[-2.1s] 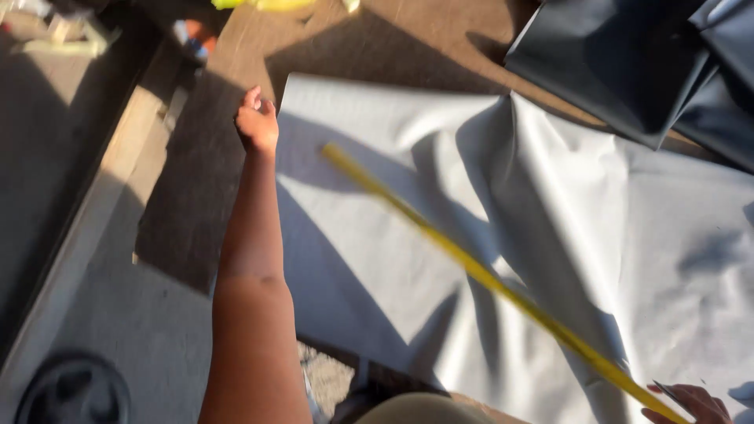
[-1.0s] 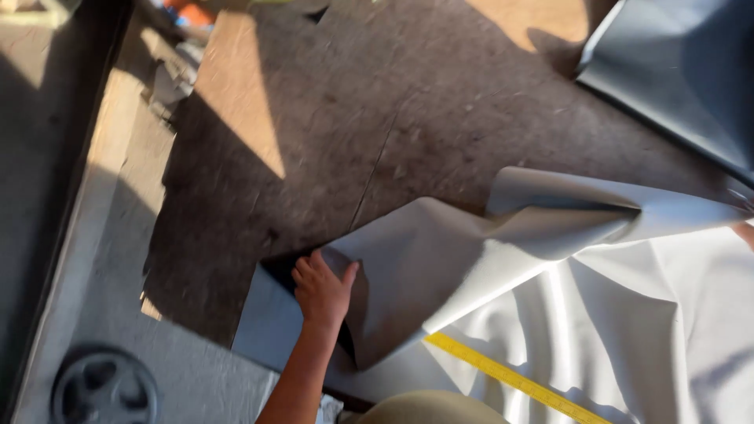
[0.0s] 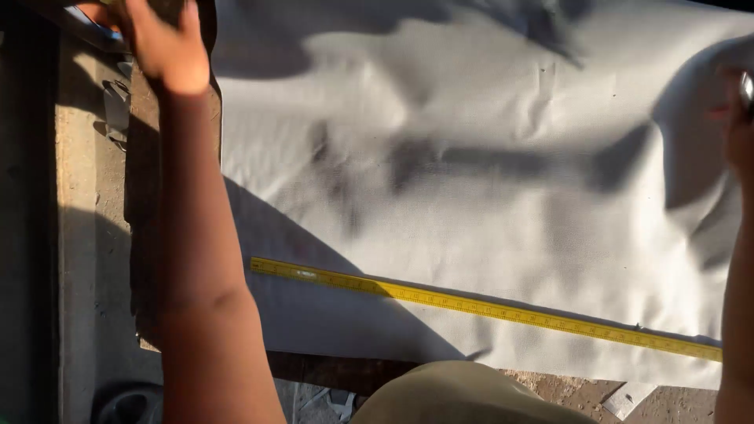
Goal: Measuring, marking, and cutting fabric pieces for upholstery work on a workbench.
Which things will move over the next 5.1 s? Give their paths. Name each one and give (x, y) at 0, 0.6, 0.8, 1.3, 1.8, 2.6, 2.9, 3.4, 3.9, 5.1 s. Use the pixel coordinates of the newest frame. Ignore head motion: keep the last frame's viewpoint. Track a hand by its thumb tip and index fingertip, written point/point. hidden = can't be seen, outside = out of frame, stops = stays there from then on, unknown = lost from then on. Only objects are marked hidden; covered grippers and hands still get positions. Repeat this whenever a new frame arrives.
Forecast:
large grey-backed upholstery sheet: (495, 183) (521, 237) (511, 242) (467, 233) stops
long yellow ruler: (530, 317) (547, 309) (541, 311) (454, 317) (451, 317) (494, 309) (495, 308) (482, 333) (483, 245) (503, 235)
black and silver pen: (747, 92) (650, 333) (640, 328) (604, 324) (569, 347) (503, 392) (501, 371) (505, 379) (520, 285) (469, 279)
left hand: (186, 39)/(135, 8) (241, 282)/(216, 288) (237, 289)/(212, 289) (221, 301)/(206, 292) (229, 301)/(219, 302) (227, 301)/(207, 290) (224, 305)/(205, 294) (224, 301)/(208, 288) (229, 217)/(218, 202) (218, 212)/(208, 202)
right hand: (724, 116)/(715, 104) (626, 346)/(639, 318) (616, 338)/(625, 318) (582, 329)/(584, 310) unknown

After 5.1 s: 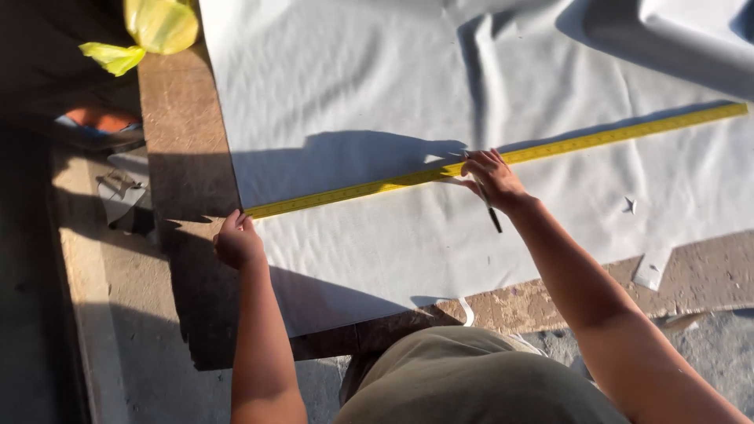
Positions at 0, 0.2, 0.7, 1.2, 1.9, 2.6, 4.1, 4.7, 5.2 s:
long yellow ruler: (501, 159) (517, 222) (498, 319) (497, 306) (496, 292) (495, 278) (474, 146) (468, 134) (465, 128)
black and silver pen: (485, 198) (500, 244) (537, 414) (536, 401) (551, 330) (496, 131) (539, 139) (435, 102) (386, 152)
left hand: (248, 220)/(239, 212) (280, 199)/(264, 190) (478, 236)/(475, 197) (480, 248)/(473, 198) (479, 248)/(471, 198) (482, 244)/(472, 197) (314, 191)/(268, 194) (315, 183)/(273, 184) (313, 183)/(270, 184)
right hand: (465, 182)/(465, 173) (481, 229)/(482, 211) (514, 369)/(524, 384) (509, 351)/(522, 362) (535, 288)/(544, 280) (474, 134)/(472, 138) (530, 145)/(529, 129) (417, 114)/(410, 115) (375, 155)/(368, 158)

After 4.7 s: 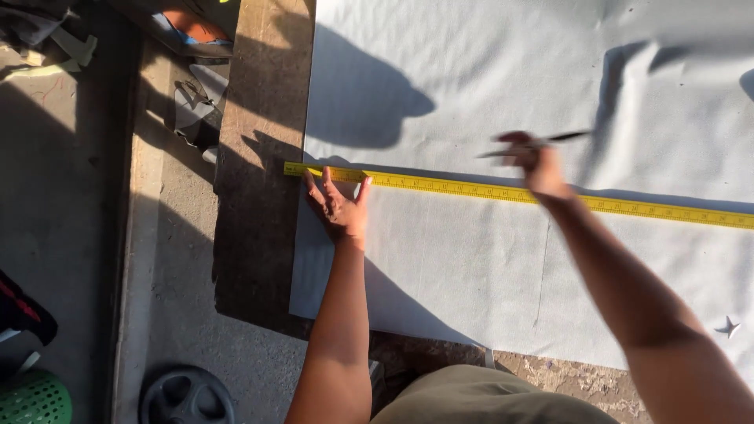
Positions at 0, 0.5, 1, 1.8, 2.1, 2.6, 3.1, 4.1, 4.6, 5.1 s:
large grey-backed upholstery sheet: (542, 159) (542, 159) (542, 159) (542, 159) (542, 159) (542, 159) (542, 159) (567, 190) (550, 182) (575, 165)
long yellow ruler: (560, 200) (557, 197) (615, 188) (618, 133) stops
black and silver pen: (534, 144) (456, 179) (640, 201) (717, 212) stops
large scissors with maroon handles: hidden hidden hidden outside outside (619, 423) (541, 418) (541, 326) (552, 239) (576, 242)
left hand: (370, 179)/(328, 167) (369, 179)/(325, 167) (360, 190)/(334, 179) (505, 335)/(501, 294) (497, 339)/(499, 288) (518, 339)/(517, 293) (517, 341)/(517, 299) (526, 351)/(521, 346) (514, 347)/(511, 351) (542, 234)/(522, 232)
right hand: (508, 149)/(498, 146) (443, 178)/(435, 177) (643, 207)/(640, 189) outside outside (604, 412)/(590, 406) (536, 401)/(522, 402) (530, 308)/(527, 309) (541, 213)/(541, 226) (562, 223)/(555, 233)

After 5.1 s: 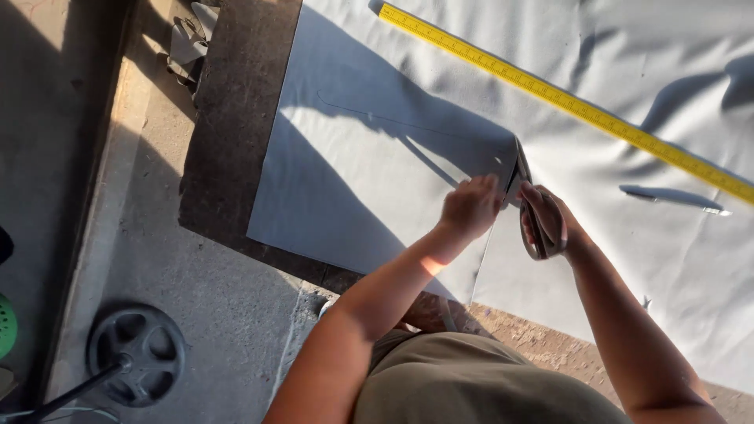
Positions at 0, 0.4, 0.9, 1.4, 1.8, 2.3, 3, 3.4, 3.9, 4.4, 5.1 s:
large grey-backed upholstery sheet: (548, 147) (554, 140) (554, 171) stops
large scissors with maroon handles: (533, 205) (567, 176) (532, 158) (480, 152) (405, 124) (313, 104) (607, 141) (611, 255) stops
black rectangular fabric piece with grey backing: hidden hidden hidden hidden hidden (354, 202) (417, 164) (442, 176) (505, 200) (397, 215) (403, 218)
left hand: (505, 202)/(488, 197) (491, 178)/(497, 182) (488, 186)/(495, 181) (485, 194)/(480, 199) (485, 197)/(483, 202) (491, 195)/(492, 179) (483, 212)/(474, 189) (428, 104)/(424, 89) (387, 137)/(407, 130) (358, 175)/(354, 170) (366, 181)/(357, 171)
right hand: (524, 187)/(517, 201) (549, 181)/(545, 189) (517, 172)/(526, 171) (463, 166)/(469, 158) (384, 144)/(394, 132) (286, 121)/(304, 115) (578, 146)/(589, 141) (521, 228)/(526, 237) (432, 206)/(444, 200) (417, 244)/(447, 237) (440, 241)/(453, 238)

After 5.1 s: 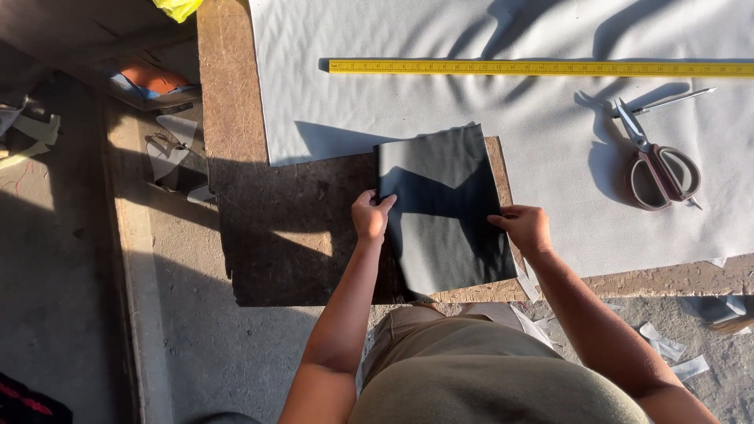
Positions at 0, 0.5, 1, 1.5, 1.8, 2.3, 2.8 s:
large scissors with maroon handles: (653, 159) (653, 159) (653, 159) (620, 226) (578, 272) (585, 262) (586, 271)
black rectangular fabric piece with grey backing: (445, 212) (441, 215) (429, 225) (489, 223) (493, 226) stops
left hand: (397, 194)/(384, 190) (461, 182)/(446, 163) (474, 192)/(480, 182) (553, 217)/(559, 198) (556, 238)/(565, 214) (557, 256)/(576, 220) (559, 249)/(575, 225)
right hand: (490, 217)/(500, 210) (490, 223)/(492, 224) (629, 186)/(640, 159) (620, 224)/(617, 214) (585, 246)/(563, 263) (586, 231)/(565, 250) (582, 252)/(571, 263)

